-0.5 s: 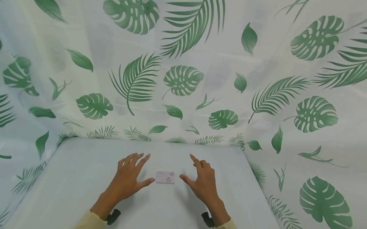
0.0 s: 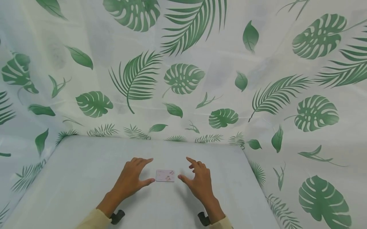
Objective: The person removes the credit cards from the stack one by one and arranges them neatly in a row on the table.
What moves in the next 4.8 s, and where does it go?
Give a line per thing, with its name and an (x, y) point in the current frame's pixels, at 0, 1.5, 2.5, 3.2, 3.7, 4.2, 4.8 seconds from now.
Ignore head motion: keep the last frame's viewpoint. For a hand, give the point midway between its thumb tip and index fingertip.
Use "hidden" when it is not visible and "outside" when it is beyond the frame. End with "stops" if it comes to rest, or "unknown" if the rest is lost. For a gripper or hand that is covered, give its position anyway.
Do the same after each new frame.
pale pink floral card: (165, 176) (166, 175) (165, 173) (159, 173) (154, 176) (149, 178) (143, 180)
left hand: (160, 169) (165, 173) (164, 172) (159, 173) (153, 175) (148, 178) (142, 181)
right hand: (189, 166) (179, 174) (178, 173) (173, 174) (168, 175) (162, 178) (157, 181)

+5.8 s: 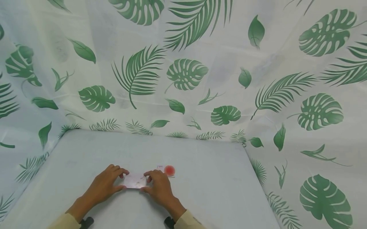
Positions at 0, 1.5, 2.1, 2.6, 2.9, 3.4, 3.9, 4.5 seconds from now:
pale pink floral card: (135, 181) (122, 184) (121, 186) stops
left hand: (134, 181) (121, 184) (121, 186) (119, 187) (119, 187) (120, 187) stops
right hand: (149, 182) (136, 184) stops

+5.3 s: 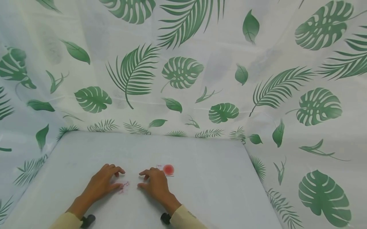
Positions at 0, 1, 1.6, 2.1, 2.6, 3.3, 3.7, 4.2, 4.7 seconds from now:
left hand: (130, 179) (141, 176) (145, 175) (148, 174) (152, 174) (156, 173) (157, 174) (161, 172) (164, 170)
right hand: (146, 179) (158, 174) (163, 173) (165, 172) (169, 172) (174, 171) (176, 171) (178, 170) (179, 169)

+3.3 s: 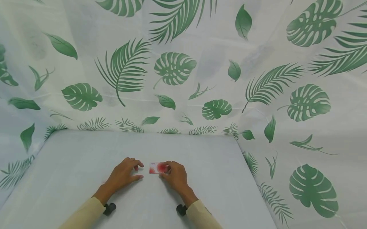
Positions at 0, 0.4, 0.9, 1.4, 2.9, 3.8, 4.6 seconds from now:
white card with red circles: (159, 168) (159, 168) (158, 168) (158, 168) (158, 167) (154, 168) (150, 172)
left hand: (150, 172) (151, 172) (155, 170) (157, 168) (159, 167) (155, 168) (149, 172)

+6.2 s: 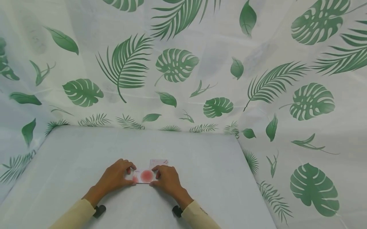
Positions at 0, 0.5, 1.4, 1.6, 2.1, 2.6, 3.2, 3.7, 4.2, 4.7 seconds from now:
white card with red circles: (143, 176) (140, 178) (138, 180) stops
left hand: (142, 175) (139, 177) (137, 179) (136, 180) (138, 178) (142, 173) (149, 169) (154, 167) stops
right hand: (158, 176) (154, 178) (152, 180) (153, 180) (155, 176) (161, 172) (165, 170) (169, 168) (171, 167) (172, 166)

